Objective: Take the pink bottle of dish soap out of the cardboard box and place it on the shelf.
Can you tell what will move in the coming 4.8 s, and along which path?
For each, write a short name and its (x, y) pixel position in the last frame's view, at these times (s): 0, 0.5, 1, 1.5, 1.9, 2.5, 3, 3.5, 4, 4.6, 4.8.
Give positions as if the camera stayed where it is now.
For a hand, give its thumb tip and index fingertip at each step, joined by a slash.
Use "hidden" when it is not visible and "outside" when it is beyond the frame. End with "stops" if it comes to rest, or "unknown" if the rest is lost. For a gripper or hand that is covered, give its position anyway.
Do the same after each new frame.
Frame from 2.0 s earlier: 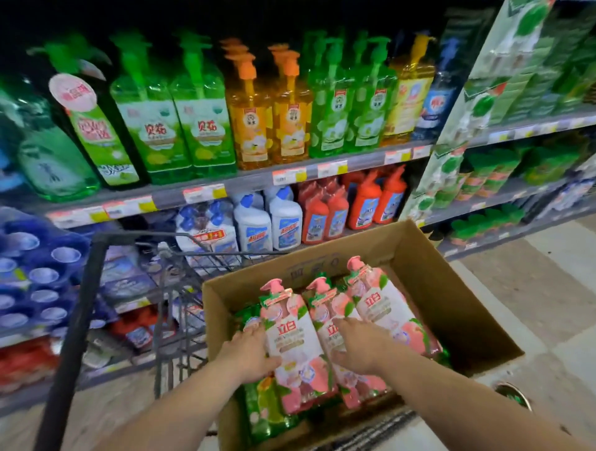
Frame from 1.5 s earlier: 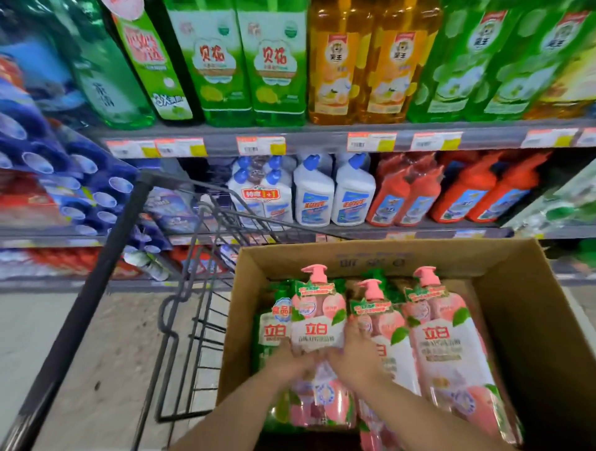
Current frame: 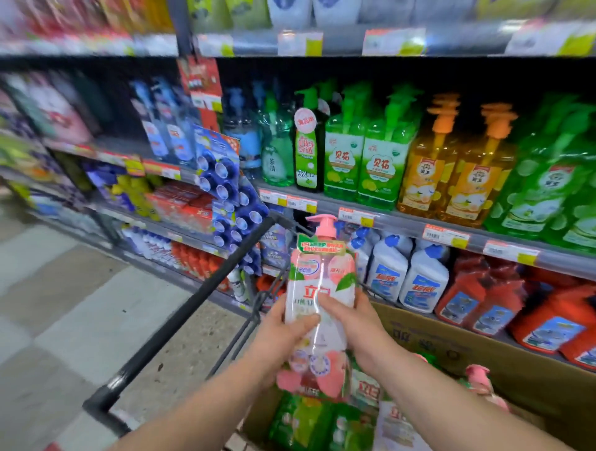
pink peach dish soap pump bottle: (318, 312) (161, 289) outside outside outside (12, 137) (48, 123) (75, 111) stops
left hand: (316, 320)/(312, 300) (159, 294)/(152, 269) outside outside outside (15, 138)/(12, 131) (52, 125)/(56, 122) (80, 115)/(79, 113) (86, 117)/(85, 112) (47, 93)/(44, 81) (60, 100)/(52, 76)
right hand: (315, 299)/(327, 286) (152, 269)/(173, 251) outside outside outside (13, 129)/(19, 128) (47, 116)/(54, 116) (75, 108)/(79, 106) (79, 109)/(89, 108) (81, 125)/(98, 111) (79, 126)/(97, 109)

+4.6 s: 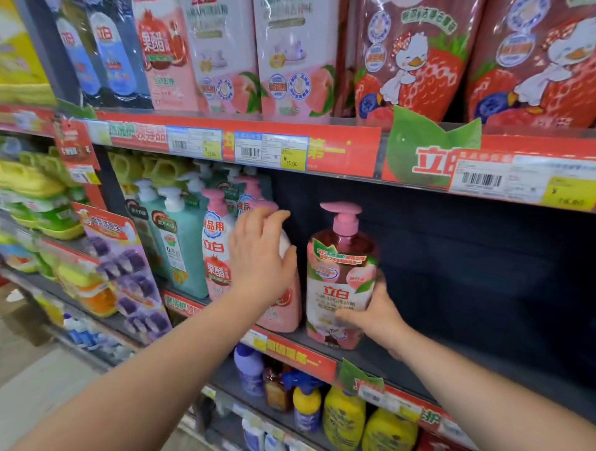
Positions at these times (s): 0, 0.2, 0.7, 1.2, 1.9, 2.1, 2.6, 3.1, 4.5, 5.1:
left hand: (288, 248)/(280, 217) (290, 251)/(284, 198) (286, 254)/(282, 214) (286, 254)/(283, 214) (299, 283)/(300, 244) (345, 344)/(355, 304) outside/(511, 423) unknown
right hand: (334, 313)/(359, 269) (328, 314)/(355, 267) (324, 314)/(353, 268) (325, 314)/(354, 268) (338, 311)/(371, 257) (369, 335)/(397, 284) outside unknown

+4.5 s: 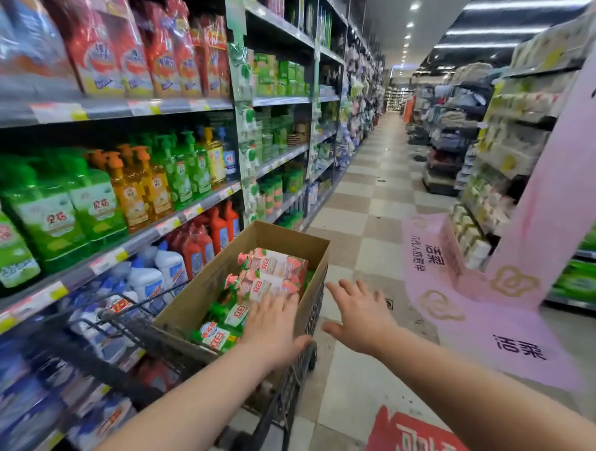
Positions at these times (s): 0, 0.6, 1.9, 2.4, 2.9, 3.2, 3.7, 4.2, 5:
pink peach dish soap pump bottle: (263, 287) (263, 287) (259, 287) (258, 283) (246, 269) (239, 241) (232, 251) outside hidden
left hand: (312, 332)/(295, 286) (308, 281)/(285, 259) (263, 294)/(260, 302) (265, 287)/(258, 293) (246, 279)/(239, 287) (230, 250)/(221, 259) (215, 252)/(199, 279) outside unknown
right hand: (319, 319)/(326, 276) (319, 267)/(312, 243) (260, 283)/(256, 268) (263, 284)/(250, 263) (241, 268)/(238, 267) (226, 242)/(223, 234) (207, 247)/(190, 246) outside unknown

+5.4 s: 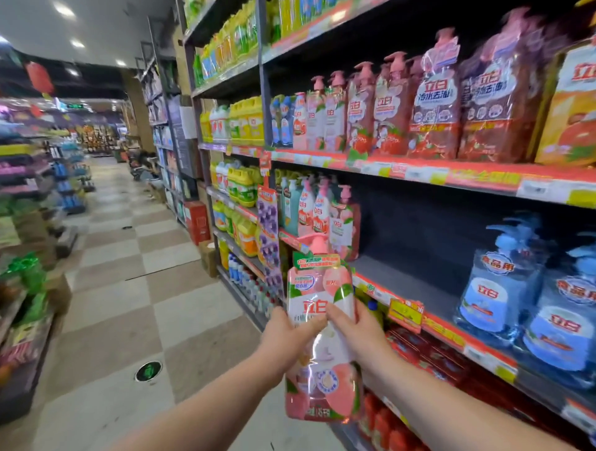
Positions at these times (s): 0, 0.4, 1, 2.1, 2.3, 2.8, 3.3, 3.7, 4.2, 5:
pink peach dish soap pump bottle: (321, 333) (361, 289) (375, 244) (372, 222) (366, 219) (368, 219) (362, 215) stops
left hand: (326, 316)/(302, 314) (362, 275)/(347, 275) (375, 237)/(367, 238) (357, 208)/(355, 184) (357, 207)/(354, 185) (357, 208)/(354, 185) (367, 221)/(370, 215) (392, 265)/(398, 245) (458, 401)/(482, 369) unknown
right hand: (323, 305)/(328, 297) (361, 267)/(368, 267) (372, 230)/(383, 230) (362, 225)/(378, 214) (357, 227)/(372, 215) (357, 228)/(377, 215) (378, 238)/(387, 220) (398, 272)/(414, 251) (479, 433)/(532, 406) unknown

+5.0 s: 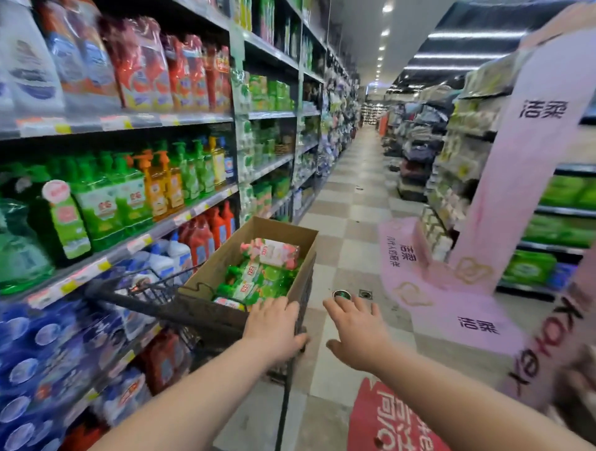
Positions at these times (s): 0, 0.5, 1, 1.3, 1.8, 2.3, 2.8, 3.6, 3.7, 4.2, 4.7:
pink peach dish soap pump bottle: (273, 253) (273, 253) (273, 253) (273, 253) (273, 253) (276, 253) (276, 253) (263, 229) (266, 231) (290, 291) outside
left hand: (310, 332)/(295, 304) (326, 269)/(316, 254) (316, 245)/(302, 237) (305, 243)/(291, 239) (278, 250)/(263, 250) (282, 249)/(267, 260) (281, 247)/(273, 254) (275, 223)/(262, 220) (278, 223)/(265, 219) (308, 271)/(292, 278) (287, 426)/outside
right hand: (325, 334)/(323, 295) (344, 267)/(343, 243) (333, 236)/(326, 221) (320, 228)/(310, 216) (287, 234)/(277, 226) (275, 247)/(263, 237) (276, 248)/(269, 247) (266, 225)/(249, 227) (268, 226)/(248, 229) (294, 288)/(265, 290) outside

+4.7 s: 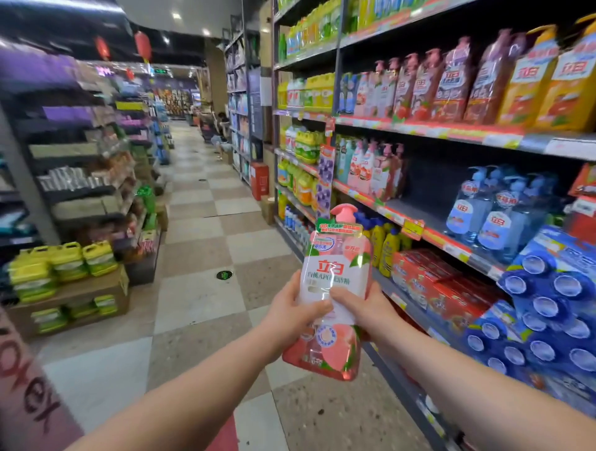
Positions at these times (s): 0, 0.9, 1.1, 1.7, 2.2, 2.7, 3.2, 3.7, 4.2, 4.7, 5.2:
pink peach dish soap pump bottle: (331, 296) (338, 208) (344, 198) (377, 190) (403, 186) (404, 191) (406, 194) (404, 190) (402, 190) (402, 190) hidden
left hand: (330, 303)/(322, 275) (336, 203)/(334, 193) (339, 192)/(340, 182) (369, 186)/(372, 177) (388, 169)/(387, 160) (384, 166)/(390, 157) (384, 162)/(387, 160) (386, 166)/(392, 153) (392, 199)/(403, 195) (383, 227)/(401, 225) (336, 287)/(363, 291)
right hand: (327, 291)/(343, 275) (334, 201)/(341, 198) (339, 190)/(345, 188) (370, 182)/(375, 180) (393, 179)/(408, 177) (393, 188)/(410, 182) (392, 194)/(411, 186) (391, 187)/(410, 181) (398, 206)/(419, 200) (383, 237)/(408, 235) (326, 300)/(356, 308)

